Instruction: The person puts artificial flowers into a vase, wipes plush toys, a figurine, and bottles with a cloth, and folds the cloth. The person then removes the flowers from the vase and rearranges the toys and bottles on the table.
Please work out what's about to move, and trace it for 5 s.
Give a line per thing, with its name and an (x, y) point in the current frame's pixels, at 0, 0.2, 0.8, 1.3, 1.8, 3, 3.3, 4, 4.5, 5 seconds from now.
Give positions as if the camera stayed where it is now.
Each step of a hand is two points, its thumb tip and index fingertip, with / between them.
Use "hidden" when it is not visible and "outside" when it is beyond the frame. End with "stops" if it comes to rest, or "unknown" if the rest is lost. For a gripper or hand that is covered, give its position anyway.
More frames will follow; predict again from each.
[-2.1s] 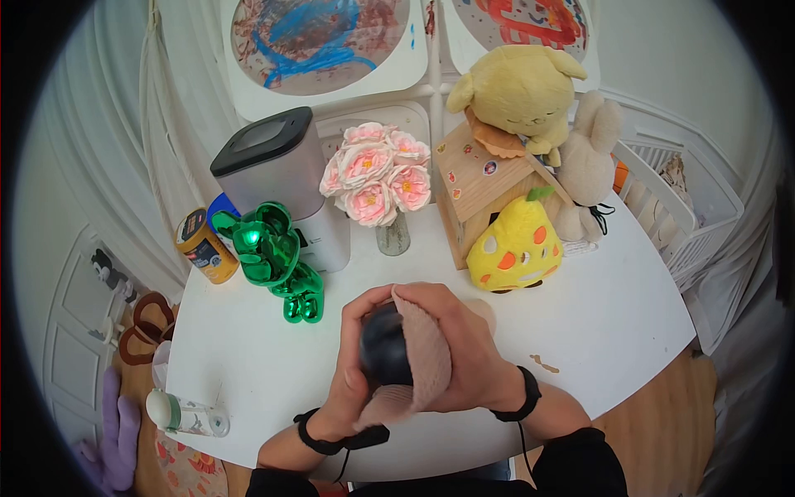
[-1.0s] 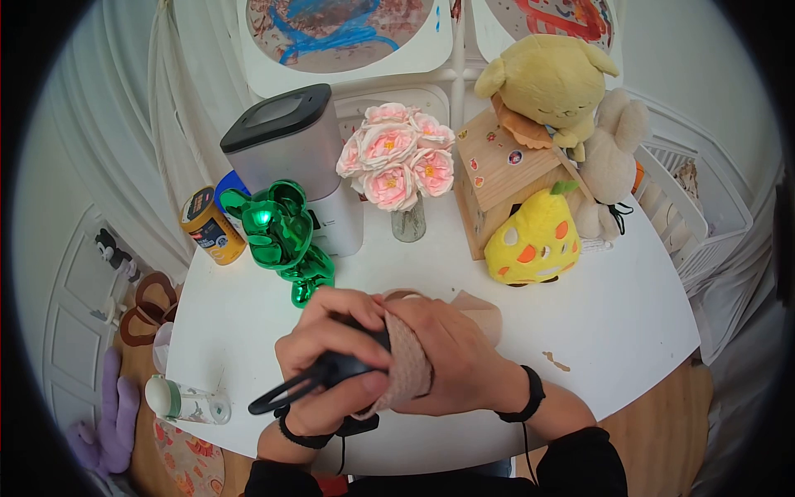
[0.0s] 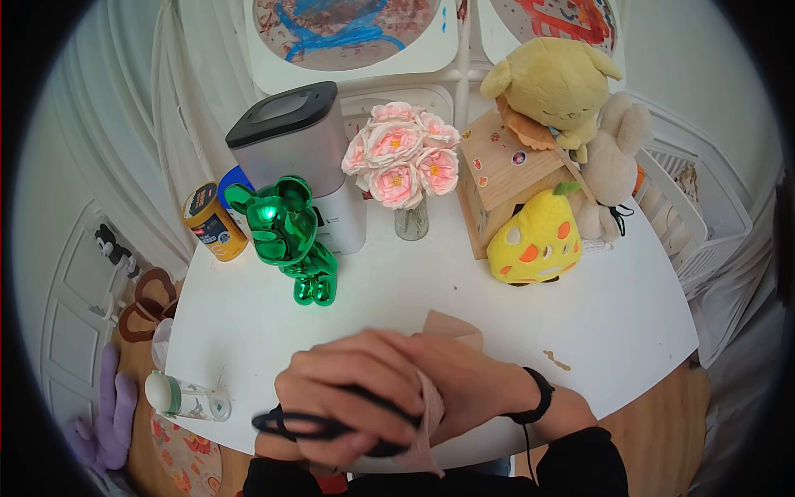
stacked container with dark navy lid: (379, 410) (399, 346) (412, 346) (400, 401) (397, 422) (391, 369) (396, 356) (372, 340) (386, 299) (388, 349)
pink cloth: (430, 404) (432, 343) (437, 342) (432, 398) (436, 421) (414, 371) (423, 356) (404, 344) (467, 372) (479, 362)
left hand: (377, 436)/(405, 417) (427, 374)/(407, 328) (429, 374)/(415, 333) (404, 429)/(408, 402) (407, 470)/(403, 449) (390, 438)/(321, 332) (416, 419)/(320, 293) (307, 381)/(257, 261) (242, 319)/(267, 230) (330, 456)/(244, 324)
right hand: (408, 435)/(372, 357) (397, 384)/(403, 299) (402, 384)/(412, 299) (410, 426)/(394, 349) (423, 446)/(396, 375) (396, 408)/(392, 327) (399, 384)/(413, 301) (401, 365)/(416, 288) (422, 362)/(465, 269) (490, 294)/(439, 286)

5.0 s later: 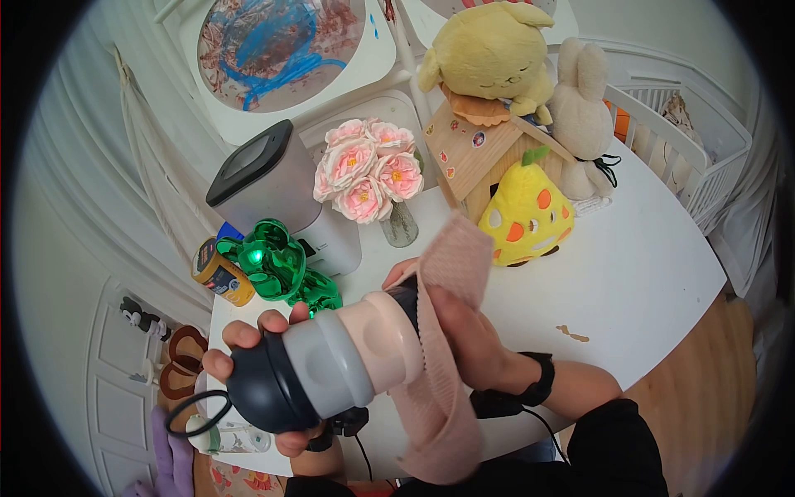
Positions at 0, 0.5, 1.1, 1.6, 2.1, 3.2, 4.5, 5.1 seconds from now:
stacked container with dark navy lid: (335, 360) (329, 351) (378, 398) (363, 381) (360, 405) (246, 328) (253, 307) (253, 308)
pink cloth: (441, 360) (448, 351) (413, 397) (403, 359) (431, 403) (430, 389) (408, 370) (447, 316)
left hand: (298, 456)/(219, 354) (281, 424)/(221, 336) (421, 454)/(333, 417) (368, 446)/(291, 392) outside/(283, 478) (222, 300)/(208, 302) (237, 293)/(222, 282) (186, 438)/(150, 445)
right hand: (434, 293)/(391, 293) (406, 292)/(392, 325) (389, 422)/(363, 340) (371, 398)/(360, 318) (376, 321)/(342, 338) (407, 347)/(415, 361) (387, 337)/(391, 341) (473, 233)/(429, 247)

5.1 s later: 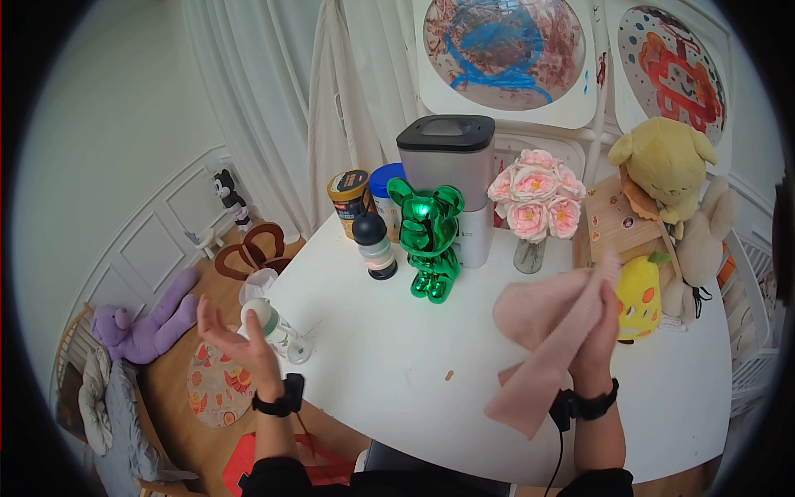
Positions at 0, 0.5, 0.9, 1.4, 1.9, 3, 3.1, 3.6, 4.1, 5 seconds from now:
pink cloth: (553, 338) (489, 382) (561, 397) (457, 340) (462, 324) (474, 326) (474, 326) (467, 326) (482, 317) (470, 303)
clear bottle with green and white lid: (278, 332) (297, 331) (427, 340) hidden hidden hidden hidden hidden hidden hidden
left hand: (257, 312)/(213, 296) (297, 322)/(285, 306) (448, 372)/(438, 317) (490, 367)/(483, 318) (504, 343)/(496, 300) (511, 343)/(506, 299) (511, 344)/(507, 300) (504, 353)/(502, 308) (502, 364)/(510, 311) unknown
right hand: (604, 288)/(570, 280) (558, 336)/(513, 330) (664, 375)/(622, 333) (472, 350)/(483, 301) (475, 330)/(486, 296) (487, 349)/(484, 298) (486, 351)/(484, 299) (480, 334)/(483, 296) (499, 296)/(487, 298) (484, 310)/(491, 273)

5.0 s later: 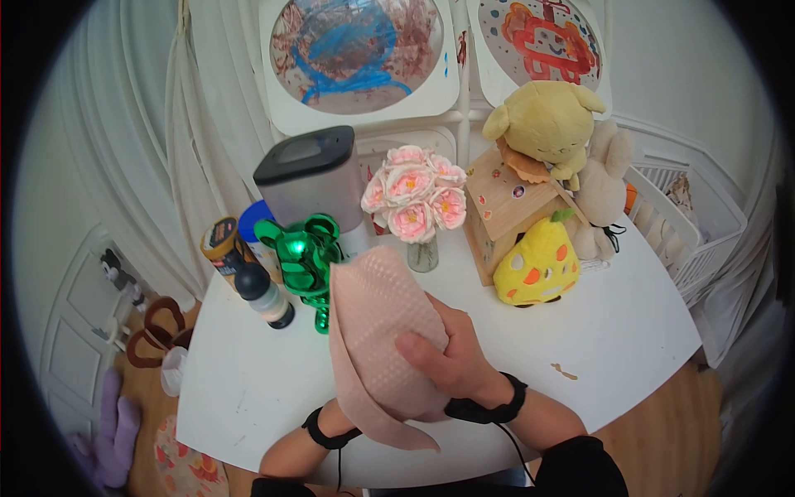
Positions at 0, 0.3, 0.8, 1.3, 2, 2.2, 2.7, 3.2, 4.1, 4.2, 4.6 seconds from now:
pink cloth: (383, 342) (387, 344) (405, 380) (407, 339) (364, 369) (371, 362) (366, 381) (375, 385) (381, 386) (382, 393) (370, 360)
clear bottle with green and white lid: hidden hidden hidden hidden hidden hidden (334, 355) (350, 357) (352, 372) (349, 392) (336, 340)
right hand: (400, 346)/(392, 301) (419, 363)/(406, 318) (428, 411)/(398, 331) (398, 380)/(440, 274) (389, 374)/(393, 300) (380, 376)/(381, 306) (357, 412)/(352, 329) (362, 403)/(353, 329) (366, 413)/(360, 328) (373, 423)/(354, 342) (379, 398)/(359, 325)

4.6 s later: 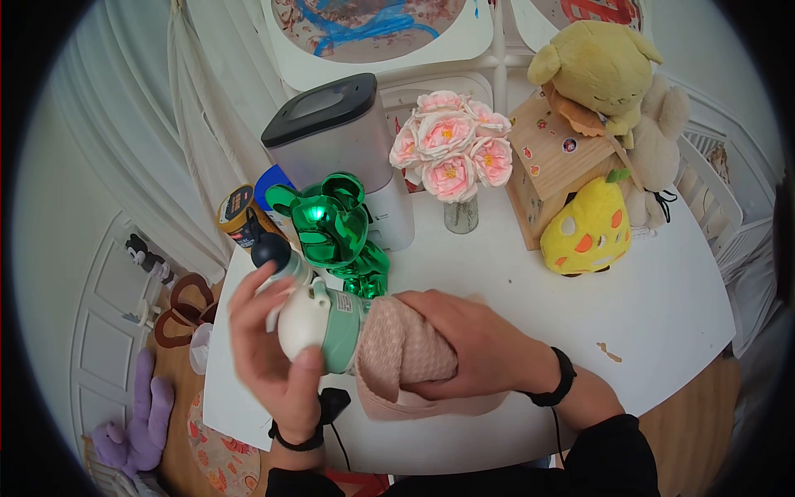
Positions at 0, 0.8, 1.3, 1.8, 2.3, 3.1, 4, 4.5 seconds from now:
pink cloth: (404, 354) (463, 351) (506, 363) (497, 313) (470, 349) (443, 357) (500, 287) (504, 304)
clear bottle with green and white lid: (360, 335) (327, 366) (394, 323) (385, 314) (429, 372) (393, 387) (397, 299) (406, 319)
left hand: (312, 357)/(277, 304) (279, 456)/(229, 343) (315, 334)/(304, 278) (364, 364)/(294, 264) (441, 399)/(418, 333) (419, 415)/(387, 338) (385, 356)/(328, 298) (404, 365)/(336, 296)
right hand: (413, 398)/(389, 312) (417, 389)/(397, 338) (442, 344)/(475, 268) (469, 283)/(463, 264) (440, 369)/(433, 324) (449, 344)/(430, 328) (495, 265)/(480, 225) (508, 250)/(490, 235)

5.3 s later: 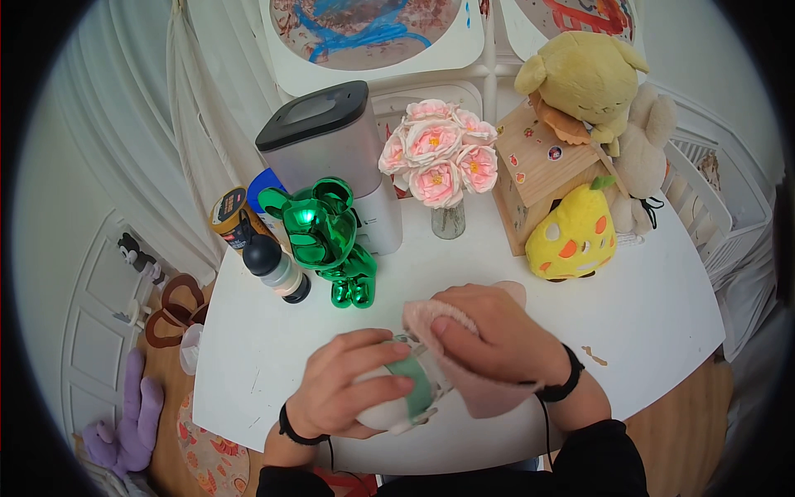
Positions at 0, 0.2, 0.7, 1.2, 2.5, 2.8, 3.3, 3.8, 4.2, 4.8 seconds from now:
pink cloth: (472, 360) (497, 326) (455, 306) (472, 331) (418, 384) (393, 392) (360, 402) (415, 366) (392, 400) (389, 413)
clear bottle with green and white lid: (416, 379) (395, 347) (374, 322) (387, 300) (381, 360) (363, 412) (281, 386) (317, 347) (186, 305) (229, 277)
left hand: (412, 406)/(410, 380) (395, 399)/(332, 338) (381, 342)/(334, 283) (304, 308)/(324, 267) (438, 388)/(361, 320) (416, 418)/(316, 352) (191, 403)/(209, 315) (252, 367)/(212, 289) (151, 306)/(119, 292) (226, 258)/(200, 244)
right hand: (439, 329)/(431, 324) (456, 285)/(443, 295) (407, 340)/(413, 285) (498, 299)/(480, 236) (398, 368)/(388, 320) (406, 422)/(362, 379) (369, 439)/(337, 348) (392, 390)/(382, 310) (392, 361)/(368, 367) (393, 396)/(373, 391)

